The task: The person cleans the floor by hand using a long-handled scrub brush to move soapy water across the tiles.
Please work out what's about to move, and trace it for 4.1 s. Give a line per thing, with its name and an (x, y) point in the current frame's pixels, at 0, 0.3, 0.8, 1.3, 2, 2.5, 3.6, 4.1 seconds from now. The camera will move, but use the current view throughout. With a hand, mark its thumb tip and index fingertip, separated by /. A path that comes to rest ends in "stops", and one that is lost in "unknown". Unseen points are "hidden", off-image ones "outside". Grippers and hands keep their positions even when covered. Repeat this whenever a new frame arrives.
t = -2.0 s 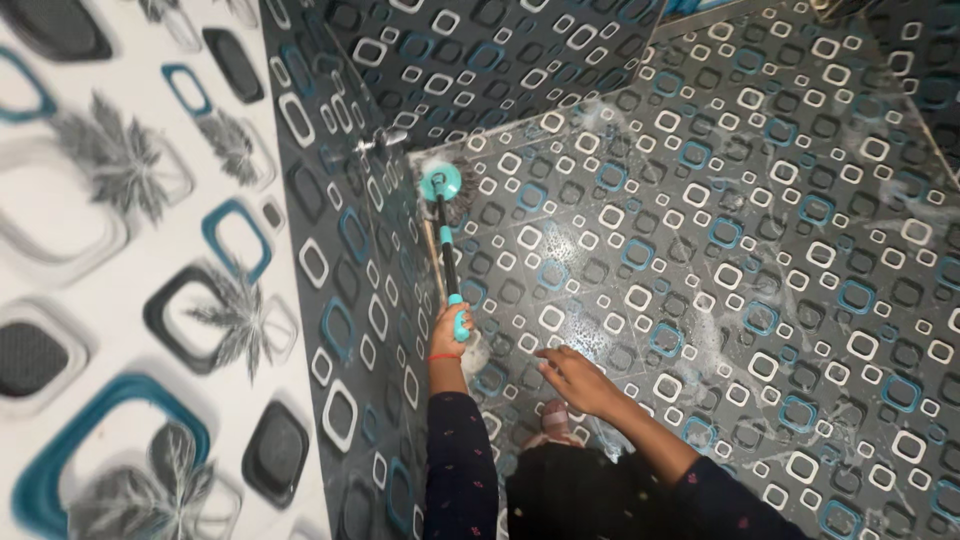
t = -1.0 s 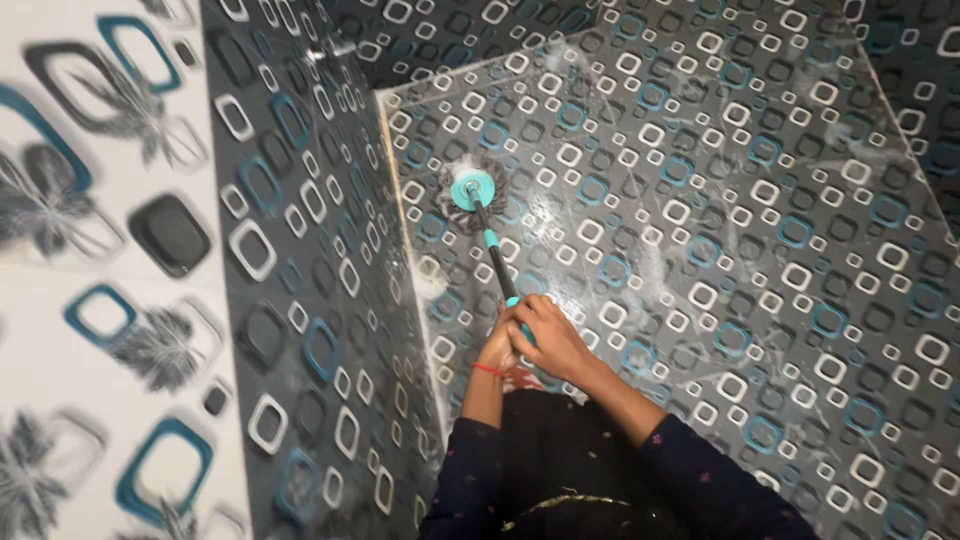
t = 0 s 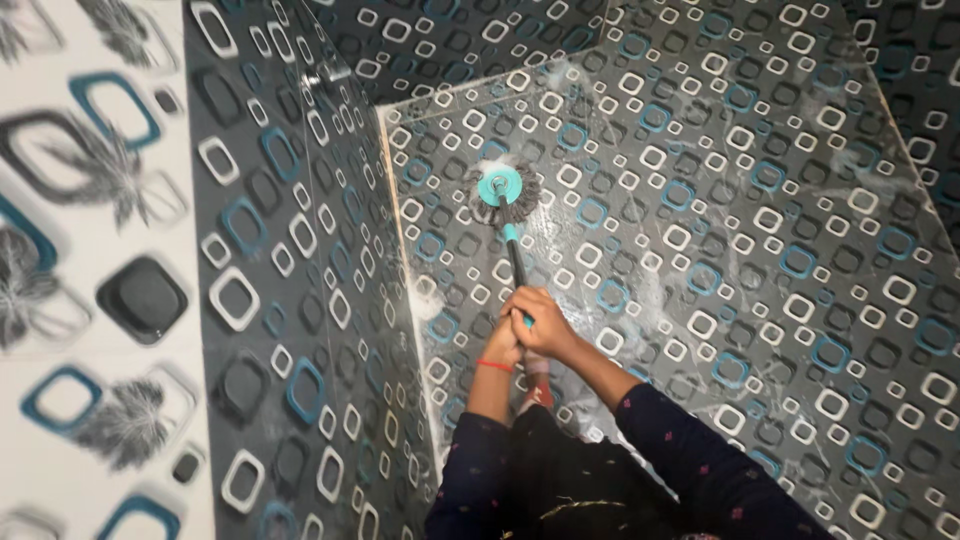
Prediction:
teal and black long-handled scrub brush: (510, 235) (492, 171) (505, 131) (562, 161) (666, 282) (659, 229) (629, 87) (710, 130)
left hand: (522, 299)/(531, 293) (493, 243)/(510, 241) (472, 272)/(483, 269) (522, 295)/(530, 291) (681, 331)/(704, 349) (669, 277)/(677, 290) (606, 229)/(612, 228) (693, 254)/(697, 252)
right hand: (514, 314)/(509, 313) (487, 236)/(490, 234) (540, 197)/(536, 185) (619, 221)/(604, 206) (716, 382)/(720, 354) (707, 331)/(708, 335) (687, 157)/(666, 146) (765, 200)/(746, 191)

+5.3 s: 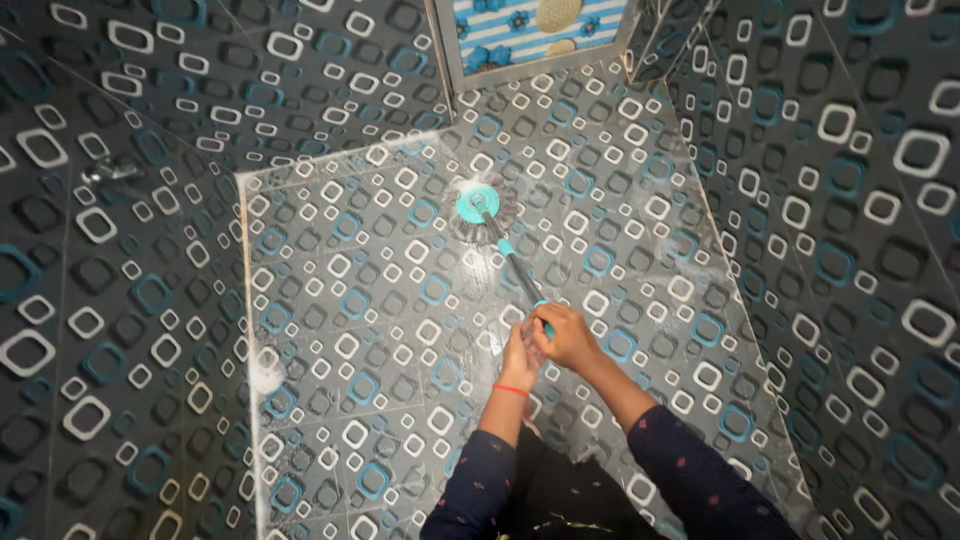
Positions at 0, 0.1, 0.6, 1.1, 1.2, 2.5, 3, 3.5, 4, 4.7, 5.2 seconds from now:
teal and black long-handled scrub brush: (506, 247) (497, 222) (470, 151) (487, 213) (492, 237) (462, 252) (419, 180) (441, 207) (476, 319) (474, 326) (441, 211)
left hand: (518, 321)/(534, 321) (510, 311)/(527, 310) (466, 275)/(482, 272) (501, 308)/(509, 307) (512, 319)/(518, 317) (475, 320)/(496, 319) (423, 294)/(443, 290) (435, 320)/(454, 317) (491, 376)/(506, 379) (497, 367)/(506, 378) (443, 324)/(461, 322)
right hand: (536, 324)/(535, 321) (524, 295)/(525, 293) (492, 210)/(498, 200) (530, 295)/(532, 273) (535, 323)/(538, 295) (489, 329)/(488, 332) (445, 251)/(438, 241) (484, 287)/(477, 267) (502, 424)/(506, 401) (493, 436)/(488, 438) (466, 287)/(462, 287)

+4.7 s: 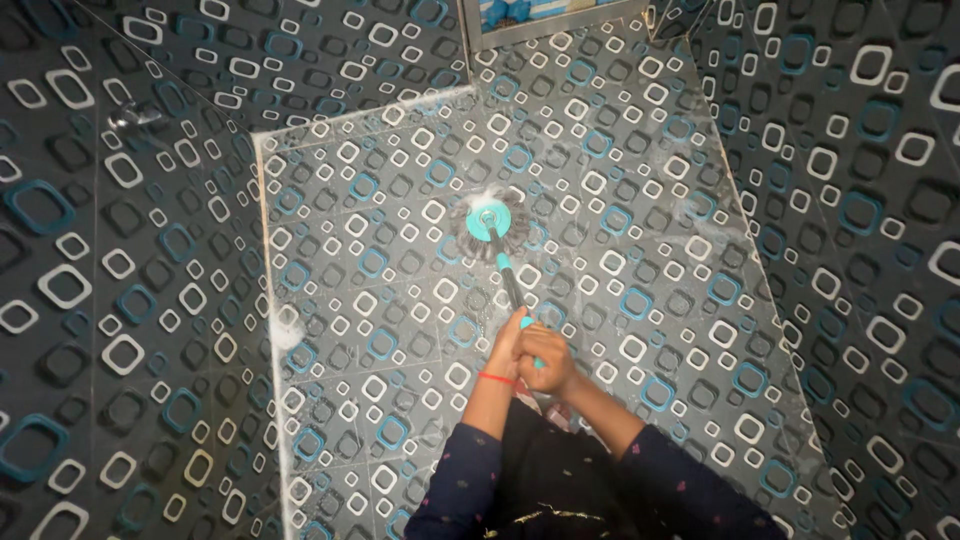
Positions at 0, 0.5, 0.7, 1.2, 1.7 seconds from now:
teal and black long-handled scrub brush: (504, 262) (472, 147) (466, 118) (498, 136) (574, 238)
left hand: (522, 309)/(531, 321) (468, 269)/(485, 270) (451, 252)/(468, 252) (477, 262)/(492, 260) (565, 318)/(577, 321)
right hand: (527, 357)/(523, 358) (496, 224)/(492, 223) (490, 188)/(486, 185) (541, 198)/(541, 197) (610, 326)/(607, 302)

